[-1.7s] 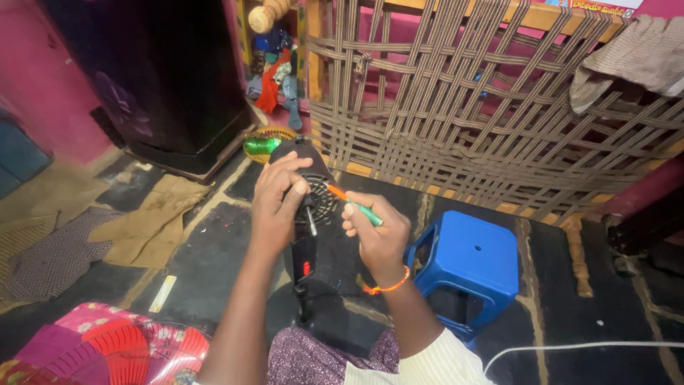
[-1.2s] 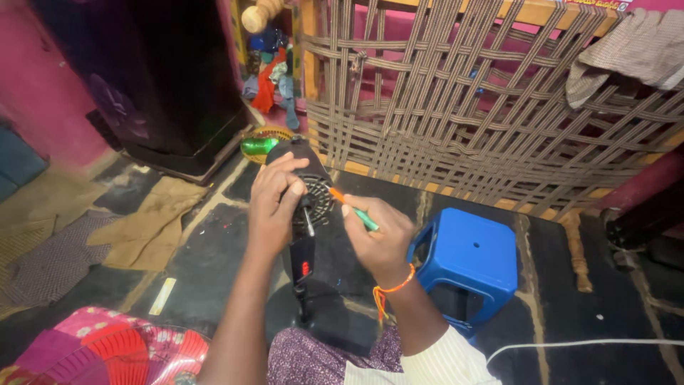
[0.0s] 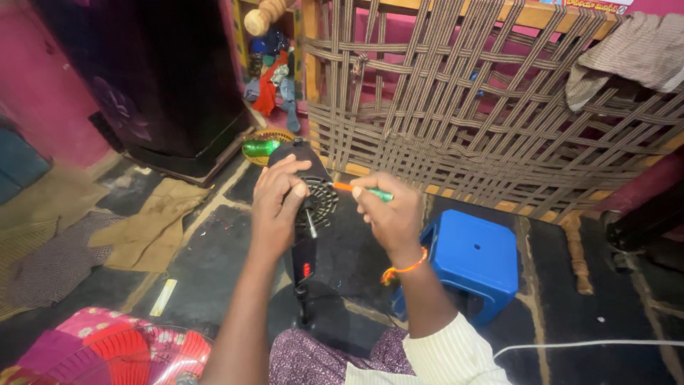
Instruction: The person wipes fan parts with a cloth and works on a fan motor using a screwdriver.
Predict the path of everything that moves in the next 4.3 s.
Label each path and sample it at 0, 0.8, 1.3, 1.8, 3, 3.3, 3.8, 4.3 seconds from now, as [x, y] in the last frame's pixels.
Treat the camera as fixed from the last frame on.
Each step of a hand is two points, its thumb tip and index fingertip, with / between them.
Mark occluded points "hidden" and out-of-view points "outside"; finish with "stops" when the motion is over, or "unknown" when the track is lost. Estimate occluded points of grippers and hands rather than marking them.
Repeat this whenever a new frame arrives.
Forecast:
green and orange screwdriver: [361, 191] [348, 202] [356, 208] [335, 194] [338, 216] [348, 212] [346, 212] [349, 202]
left hand: [302, 185]/[301, 193] [303, 186]/[302, 194] [300, 184]/[299, 192] [295, 180]/[299, 191] [283, 175]/[295, 184] [283, 175]/[294, 185] [283, 175]/[293, 186] [287, 179]/[296, 181]
right hand: [356, 191]/[352, 186] [343, 203]/[342, 194] [351, 206]/[350, 199] [327, 196]/[329, 187] [335, 217]/[339, 213] [342, 209]/[346, 205] [345, 210]/[345, 207] [344, 201]/[344, 196]

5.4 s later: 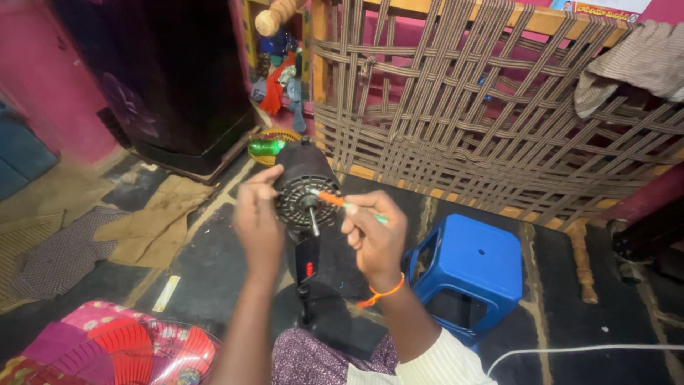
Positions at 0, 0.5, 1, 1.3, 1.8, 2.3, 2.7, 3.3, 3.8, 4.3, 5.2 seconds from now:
green and orange screwdriver: [352, 206] [329, 201] [325, 195] [326, 198] [330, 191] [328, 193] [337, 201] [324, 197] [323, 204] [314, 193] [320, 190]
left hand: [269, 188]/[276, 195] [258, 184]/[245, 165] [285, 190]/[284, 162] [286, 189]/[285, 162] [286, 190]/[284, 162] [284, 190]/[284, 163] [285, 190]/[283, 164] [286, 192]/[285, 165] [286, 195]/[284, 166] [286, 203]/[285, 166] [285, 202]/[280, 168]
right hand: [350, 207]/[347, 202] [324, 203]/[326, 192] [320, 198]/[320, 185] [321, 200]/[320, 194] [326, 192]/[324, 184] [325, 197]/[321, 185] [330, 199]/[331, 190] [319, 200]/[318, 190] [317, 207]/[317, 198] [303, 190]/[306, 178] [311, 190]/[314, 184]

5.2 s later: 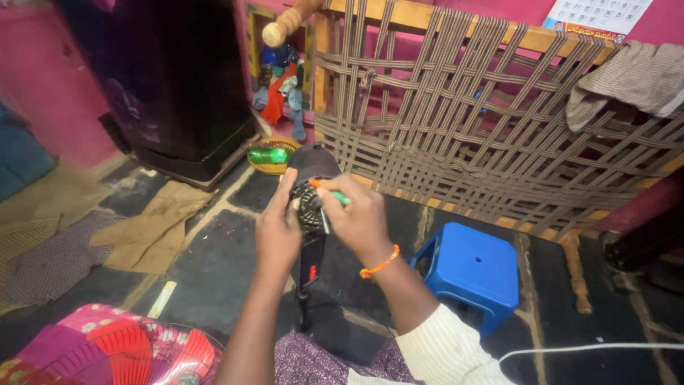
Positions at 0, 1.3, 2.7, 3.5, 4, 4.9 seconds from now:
green and orange screwdriver: [329, 191] [348, 210] [372, 194] [376, 200] [345, 193] [366, 192]
black fan motor on stand: [314, 187] [316, 188] [317, 186] [299, 193] [272, 203] [305, 207]
left hand: [294, 203]/[291, 170] [297, 199]/[289, 171] [346, 236]/[307, 211] [317, 236]/[300, 221] [289, 249]/[276, 237] [316, 253]/[305, 236]
right hand: [321, 191]/[323, 186] [350, 209]/[347, 209] [372, 205]/[371, 188] [374, 209]/[374, 191] [343, 204]/[341, 181] [361, 201]/[359, 179]

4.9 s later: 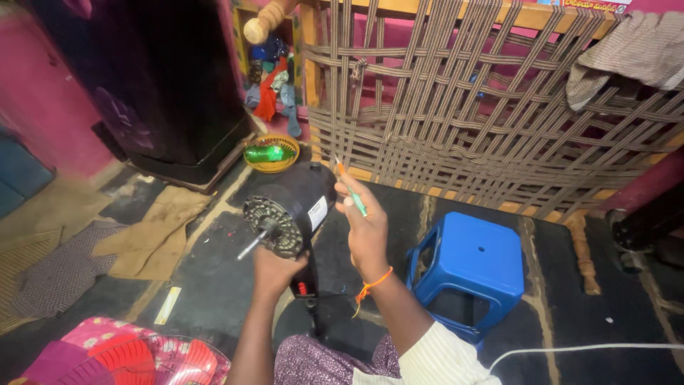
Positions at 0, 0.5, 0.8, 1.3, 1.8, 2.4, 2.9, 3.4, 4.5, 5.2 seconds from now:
green and orange screwdriver: [352, 189] [346, 187] [354, 190] [367, 195] [381, 200] [379, 214] [368, 224] [342, 217] [330, 216] [334, 218]
black fan motor on stand: [291, 209] [299, 207] [301, 209] [307, 207] [306, 202] [308, 198] stops
left hand: [307, 254]/[295, 238] [320, 254]/[305, 232] [326, 255]/[311, 232] [332, 241]/[302, 217] [330, 249]/[301, 223] [333, 239]/[316, 218] [333, 238]/[319, 219] [336, 235]/[312, 212] stops
right hand: [346, 199]/[344, 177] [347, 189]/[334, 185] [346, 182]/[327, 183] [340, 181]/[331, 176] [371, 208]/[378, 184] [389, 218]/[380, 205] [368, 229]/[390, 206] [343, 222]/[356, 204] [330, 232]/[344, 203] [334, 228]/[348, 224]

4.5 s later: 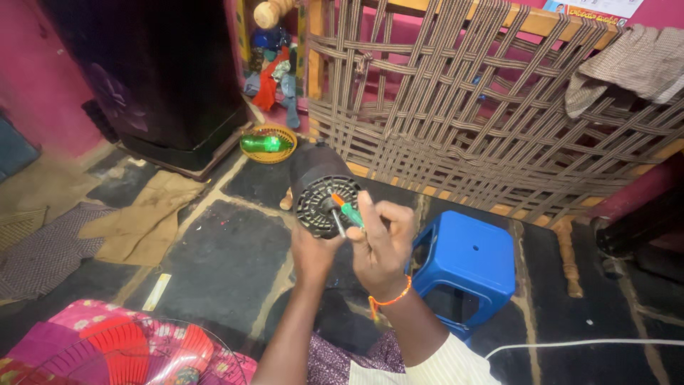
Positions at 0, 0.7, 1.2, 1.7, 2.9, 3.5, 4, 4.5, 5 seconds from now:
green and orange screwdriver: [347, 210] [351, 211] [347, 210] [348, 215] [335, 225] [322, 229] [311, 233] [320, 231] [323, 230]
left hand: [351, 228]/[323, 205] [349, 227]/[323, 205] [350, 227]/[323, 205] [346, 229]/[322, 206] [352, 262]/[344, 246] [326, 256]/[317, 250] [313, 255]/[296, 256] [324, 257]/[318, 248] [331, 247]/[318, 246]
right hand: [345, 226]/[363, 197] [350, 222]/[366, 219] [347, 230]/[360, 210] [353, 229]/[359, 216] [342, 251]/[371, 236] [351, 208]/[358, 188] [335, 190]/[328, 166] stops

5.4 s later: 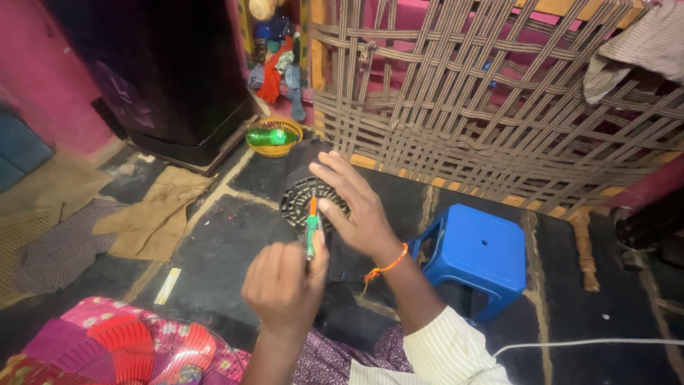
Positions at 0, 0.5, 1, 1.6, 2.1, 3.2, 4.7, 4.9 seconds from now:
left hand: [318, 230]/[301, 258] [332, 230]/[301, 265] [319, 254]/[321, 233] [308, 245]/[311, 229] [318, 228]/[294, 258] [311, 243]/[312, 231] [336, 251]/[305, 232] [310, 249]/[311, 234]
right hand: [322, 201]/[315, 167] [314, 209]/[307, 197] [318, 201]/[311, 193] [317, 205]/[325, 150] [316, 205]/[314, 168] [313, 205]/[315, 167] [311, 209]/[303, 202] [311, 206]/[304, 199]

